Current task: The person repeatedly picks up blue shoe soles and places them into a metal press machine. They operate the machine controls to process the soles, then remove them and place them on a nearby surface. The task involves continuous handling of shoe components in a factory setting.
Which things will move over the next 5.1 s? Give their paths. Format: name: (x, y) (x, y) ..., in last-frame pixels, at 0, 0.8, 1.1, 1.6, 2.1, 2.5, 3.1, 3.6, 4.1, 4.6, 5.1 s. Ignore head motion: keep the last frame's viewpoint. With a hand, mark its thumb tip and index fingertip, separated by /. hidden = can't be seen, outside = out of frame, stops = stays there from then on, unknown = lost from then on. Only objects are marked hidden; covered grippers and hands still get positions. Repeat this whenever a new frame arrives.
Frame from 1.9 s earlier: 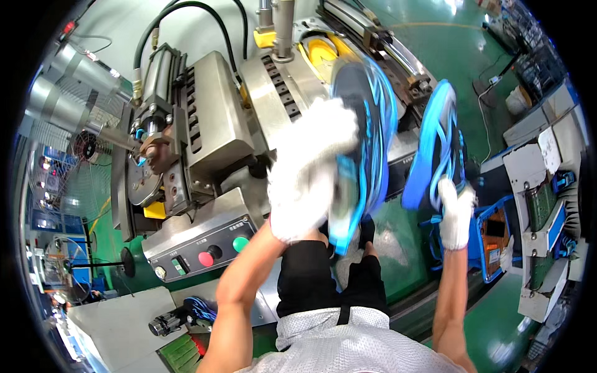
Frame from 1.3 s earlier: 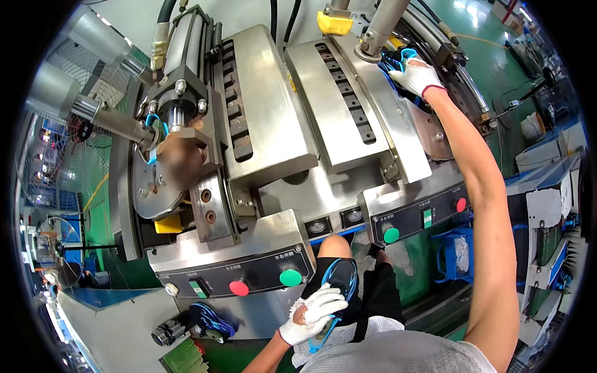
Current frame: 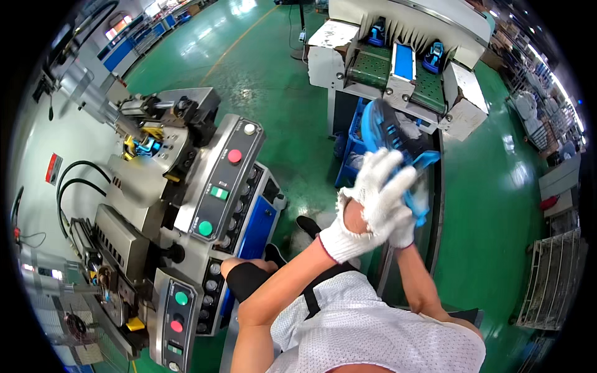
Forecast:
black and blue sneaker: (111, 280) (111, 280) (111, 280) (111, 280) (111, 280) (111, 280) (111, 280) (119, 281) (213, 372) (247, 367) (239, 365)
black and blue sneaker: hidden hidden hidden outside outside outside (249, 282) (272, 269) (144, 283) (139, 260) (126, 284)
left hand: (399, 215)/(410, 181) (283, 294)/(283, 293) outside outside outside outside (131, 284)/(118, 284) (114, 274)/(106, 281) outside (270, 361)/(258, 364) (264, 358)/(248, 362)
right hand: (401, 195)/(401, 177) (393, 149)/(399, 140) (298, 230)/(291, 216) (301, 183)/(290, 174) (290, 186)/(280, 176) (252, 328)/(252, 320) (260, 285)/(249, 272) (299, 269)/(301, 261) (146, 281)/(148, 276) (136, 269)/(136, 260) (140, 317)/(125, 297)

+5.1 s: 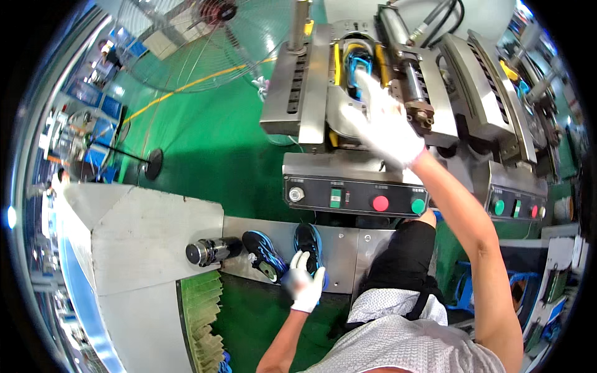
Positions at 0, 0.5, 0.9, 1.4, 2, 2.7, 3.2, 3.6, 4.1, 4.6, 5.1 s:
black and blue sneaker: (522, 90) (522, 90) (522, 90) (522, 90) (522, 90) (522, 90) (522, 90) (522, 90) (522, 90) (506, 115) (529, 120)
black and blue sneaker: (308, 254) (376, 266) (499, 308) (562, 289) hidden hidden hidden hidden hidden hidden hidden
black and blue sneaker: (225, 364) (225, 364) (225, 364) (225, 364) (225, 364) (227, 360) (241, 348) (290, 312) (456, 245) (477, 272) (501, 260)
left hand: (322, 271)/(307, 254) (369, 245)/(365, 243) (512, 288)/(518, 284) (467, 304)/(482, 291) (410, 277)/(406, 271) (213, 365)/(208, 370) (235, 355)/(235, 358) (289, 310)/(283, 306) (481, 271)/(490, 254) (510, 107)/(504, 92) (534, 98)/(533, 86)
right hand: (349, 111)/(362, 75) (405, 275)/(423, 226) (465, 324)/(501, 299) (563, 284)/(559, 296) (506, 270)/(511, 267) (470, 223)/(471, 205) (493, 231)/(496, 215) (370, 307)/(360, 279) (454, 279)/(465, 262) (476, 295)/(473, 294) (498, 282)/(496, 279)

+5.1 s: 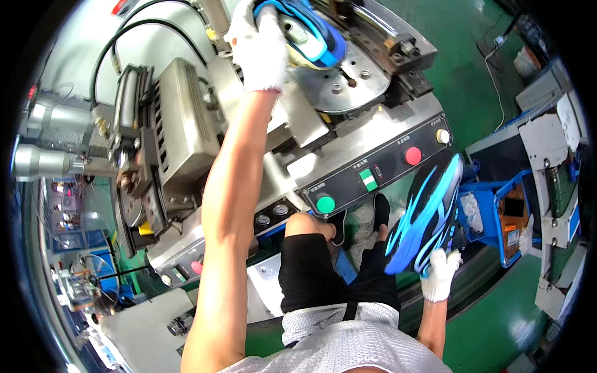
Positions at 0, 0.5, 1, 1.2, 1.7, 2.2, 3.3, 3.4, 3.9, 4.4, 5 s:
black and blue sneaker: (303, 33) (289, 283) (283, 275) (280, 283) (328, 302) (522, 323) hidden hidden hidden hidden hidden
black and blue sneaker: (427, 219) (315, 29) (315, 40) (277, 7) stops
black and blue sneaker: hidden hidden hidden hidden hidden hidden (224, 372) (224, 372) (227, 364) (239, 366) (238, 347)
left hand: (271, 4)/outside (291, 291)/(302, 285) (294, 292)/(302, 285) (293, 289)/(299, 282) (331, 278)/(338, 268) (462, 360)/(489, 360) (280, 301)/(278, 295) (258, 313)/(257, 310) (221, 366)/(221, 367) (231, 359)/(230, 363) (257, 352)/(253, 336)
right hand: (434, 251)/(438, 242) (314, 16)/(340, 9) (298, 40)/(318, 23) (280, 174)/(293, 113) (359, 310)/(391, 260) (497, 317)/(504, 305) (476, 231)/(485, 223) (431, 232)/(441, 215) (405, 204)/(403, 183) (447, 194)/(444, 178) (277, 305)/(275, 292)

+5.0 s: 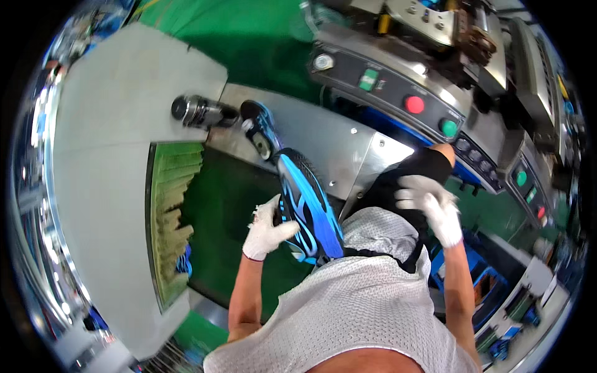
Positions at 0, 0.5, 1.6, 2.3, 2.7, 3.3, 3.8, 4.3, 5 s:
black and blue sneaker: hidden outside (314, 137) (306, 121) (322, 142) (521, 277) (525, 312) (534, 312) (534, 312)
black and blue sneaker: (306, 207) (499, 166) outside outside outside stops
left hand: (301, 226)/(291, 198) (443, 10)/outside (306, 158)/(293, 138) (319, 154)/(308, 132) (319, 157)/(317, 146) (503, 252)/(508, 250) (465, 265)/(482, 260) (409, 204)/(408, 190) (182, 266)/(174, 275)
right hand: (422, 197)/(410, 180) (477, 206)/(471, 170) outside outside (420, 135)/(442, 105) (453, 254)/(490, 248) (522, 299)/(523, 303) (502, 263)/(504, 271) (478, 190)/(485, 176)

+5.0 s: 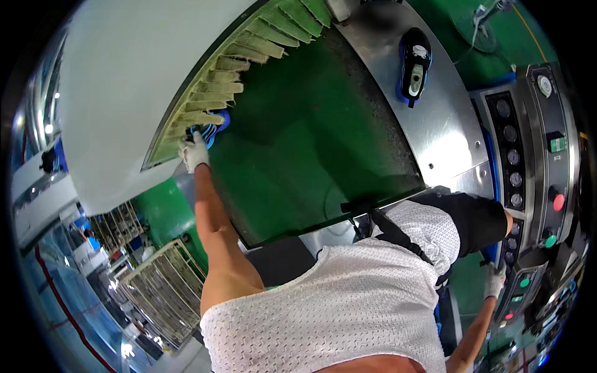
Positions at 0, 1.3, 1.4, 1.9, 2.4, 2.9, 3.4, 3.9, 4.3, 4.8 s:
black and blue sneaker: hidden hidden hidden (569, 263) hidden (511, 255) (507, 249) (497, 290) outside outside
black and blue sneaker: (209, 130) (487, 298) (485, 303) (457, 292) (501, 320) (570, 268) hidden hidden hidden hidden
left hand: (201, 132)/(185, 137) (529, 326)/(541, 329) (536, 325)/(547, 329) unknown
right hand: (493, 267)/(504, 261) (476, 310)/(480, 302) (473, 315)/(475, 307) (441, 304)/(434, 300) (485, 326)/(482, 324) unknown

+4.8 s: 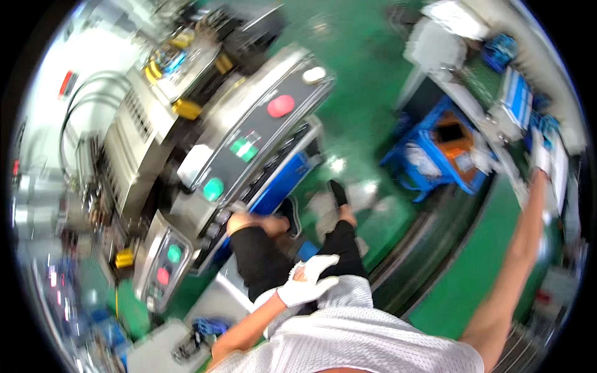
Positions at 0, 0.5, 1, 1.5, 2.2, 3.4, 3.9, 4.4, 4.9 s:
black and blue sneaker: hidden hidden hidden hidden hidden (96, 233) (210, 321) (223, 312) (215, 312)
black and blue sneaker: hidden hidden hidden outside (264, 350) (235, 238) (111, 238) (132, 183) (123, 207)
left hand: (335, 281)/(335, 260) (237, 308)/(238, 308) outside outside (262, 356)/(262, 356) (98, 226)/(86, 229) (220, 325)/(209, 326) (237, 321)/(223, 318) (231, 312)/(217, 312)
right hand: (532, 142)/(539, 149) (455, 152)/(462, 141) (338, 178)/(338, 168) (367, 134)/(364, 124) (255, 266)/(252, 257) (260, 264)/(257, 241) (109, 238)/(110, 231) (121, 188)/(123, 175) (114, 219)/(115, 200)

